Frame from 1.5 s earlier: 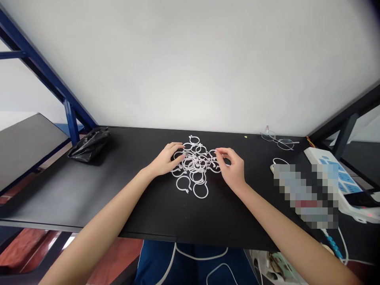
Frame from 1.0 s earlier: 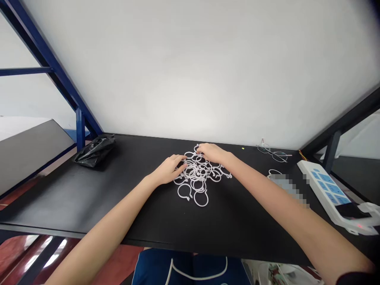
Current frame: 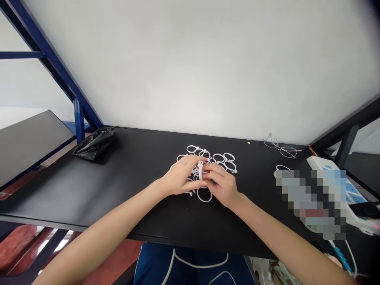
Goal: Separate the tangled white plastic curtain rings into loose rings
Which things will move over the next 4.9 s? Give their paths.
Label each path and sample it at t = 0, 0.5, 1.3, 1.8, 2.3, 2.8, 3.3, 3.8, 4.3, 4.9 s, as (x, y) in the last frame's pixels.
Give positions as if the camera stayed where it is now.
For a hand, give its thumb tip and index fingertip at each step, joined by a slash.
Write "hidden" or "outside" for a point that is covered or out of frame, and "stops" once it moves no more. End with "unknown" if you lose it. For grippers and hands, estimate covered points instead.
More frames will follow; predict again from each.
white plastic curtain ring: (200, 170) (200, 172) (201, 177) (200, 179) (197, 177) (193, 177) (193, 176) stops
left hand: (207, 184)/(208, 159) (206, 180)/(209, 163) (205, 185)/(208, 169) (209, 188)/(204, 172) (201, 184)/(201, 176) (196, 181)/(197, 176) (199, 179)/(198, 172) (201, 173)/(200, 167) (196, 169)/(195, 169) (197, 171)/(197, 168)
right hand: (205, 175)/(201, 180) (202, 176)/(197, 178) (205, 175)/(206, 181) (206, 179)/(206, 184) (215, 188)/(207, 187) (203, 188)/(203, 190) (200, 183)/(198, 186) (200, 180)/(199, 185) (199, 179)/(199, 184) (199, 180)/(202, 188)

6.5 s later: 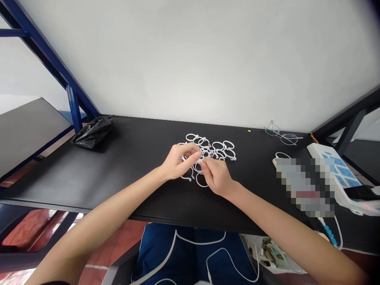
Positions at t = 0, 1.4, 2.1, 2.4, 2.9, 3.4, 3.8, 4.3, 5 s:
white plastic curtain ring: (192, 159) (191, 161) (193, 162) (193, 162) (153, 132) (151, 135) (148, 137) stops
white plastic curtain ring: (191, 137) (191, 137) (191, 137) (191, 137) (191, 137) (191, 137) (191, 137) (193, 133) (198, 150)
left hand: (201, 154)/(199, 159) (194, 161)/(200, 157) (196, 166)/(201, 160) (197, 168)/(202, 160) (165, 131)/(156, 133) (160, 131)/(152, 130) (194, 154)/(196, 145) (197, 157)/(197, 144) (205, 168)/(197, 160)
right hand: (203, 163)/(205, 174) (202, 168)/(205, 176) (203, 168)/(207, 178) (202, 168)/(206, 177) (212, 157)/(218, 168) (211, 157)/(211, 167) (212, 157)/(208, 165) (213, 159)/(207, 166) (209, 158)/(206, 150)

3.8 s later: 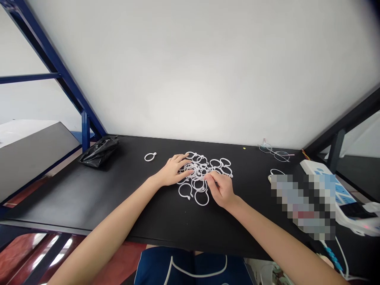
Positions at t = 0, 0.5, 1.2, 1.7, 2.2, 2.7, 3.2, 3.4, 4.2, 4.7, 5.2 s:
white plastic curtain ring: (190, 155) (191, 153) (195, 169) (192, 173) (192, 176) stops
left hand: (192, 172)/(194, 163) (195, 175)/(195, 163) (202, 186)/(194, 179) (199, 189)/(195, 168) (200, 184)/(199, 172) (198, 178)/(197, 174) (198, 177)/(198, 176) (198, 179)/(198, 177) (196, 180)/(198, 175) (196, 178)/(196, 176) (199, 179)/(198, 179)
right hand: (208, 176)/(205, 183) (208, 177)/(204, 184) (205, 176)/(202, 169) (207, 178)/(201, 173) (203, 183)/(196, 175) (204, 182)/(196, 177) (203, 181)/(206, 190) (203, 183)/(205, 191) (203, 184)/(201, 189) (203, 183)/(201, 188) (204, 185)/(204, 193)

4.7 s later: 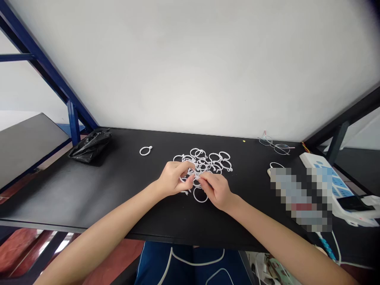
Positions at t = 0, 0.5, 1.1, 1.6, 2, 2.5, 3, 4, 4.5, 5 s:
white plastic curtain ring: (188, 175) (188, 176) (188, 177) (188, 179) (185, 174) (176, 154) (160, 152) (152, 155) stops
white plastic curtain ring: hidden (170, 169) (170, 169) (170, 169) (170, 169) (170, 169) (170, 169) (170, 169) (172, 168) (178, 166)
left hand: (194, 174)/(194, 172) (196, 175)/(196, 175) (197, 176)/(196, 176) (199, 180)/(196, 175) (201, 180)/(193, 167) (185, 154)/(179, 152) (166, 152)/(157, 152) (169, 165)/(175, 160) (170, 165)/(173, 164) (183, 164)/(182, 163)
right hand: (201, 179)/(199, 185) (203, 181)/(202, 190) (204, 184)/(202, 191) (213, 176)/(205, 181) (213, 176)/(211, 189) (212, 180)/(213, 191) stops

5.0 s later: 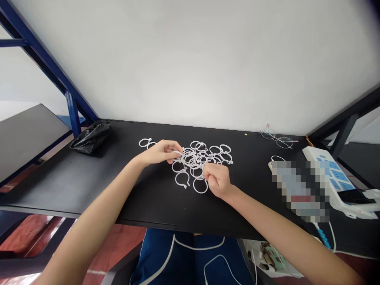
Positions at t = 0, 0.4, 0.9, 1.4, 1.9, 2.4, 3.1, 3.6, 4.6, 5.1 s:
white plastic curtain ring: (177, 155) (186, 161) (187, 162) (188, 162) (187, 162) (187, 164) (189, 167) stops
left hand: (183, 156)/(182, 155) (190, 156)/(192, 157) (191, 156)/(189, 159) (190, 158)/(194, 155) (197, 173)/(192, 157) (198, 181)/(190, 161) (199, 181)/(191, 165) (199, 180)/(191, 165) (197, 180)/(192, 164) (193, 184)/(190, 165)
right hand: (211, 173)/(211, 184) (194, 175)/(193, 166) (196, 169)/(194, 170) (199, 167)/(194, 167) (198, 167)/(195, 167) (197, 171)/(194, 170) (197, 173)/(192, 174) stops

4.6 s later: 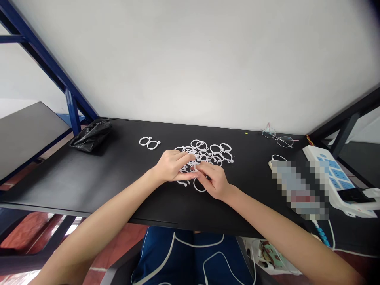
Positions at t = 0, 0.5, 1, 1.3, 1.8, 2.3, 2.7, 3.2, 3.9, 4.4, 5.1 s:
white plastic curtain ring: (190, 165) (189, 166) (188, 165) (187, 164) (187, 164) (177, 146) (167, 144) (161, 143) (157, 149) (158, 146) (163, 144)
left hand: (198, 178)/(194, 163) (194, 182)/(192, 163) (194, 175)/(190, 162) (192, 164)/(191, 161) (192, 163)/(191, 164) (181, 143)/(178, 147) (167, 143)/(165, 149) (163, 141)/(161, 146) (152, 135)/(151, 135) (154, 142)/(158, 134) (164, 143)/(168, 144)
right hand: (197, 173)/(193, 174) (199, 174)/(195, 172) (198, 172)/(194, 171) (199, 172)/(196, 173) (199, 172)/(199, 178) (200, 167)/(196, 165) (199, 168)/(194, 169) (198, 169)/(193, 170) (198, 170)/(193, 172) stops

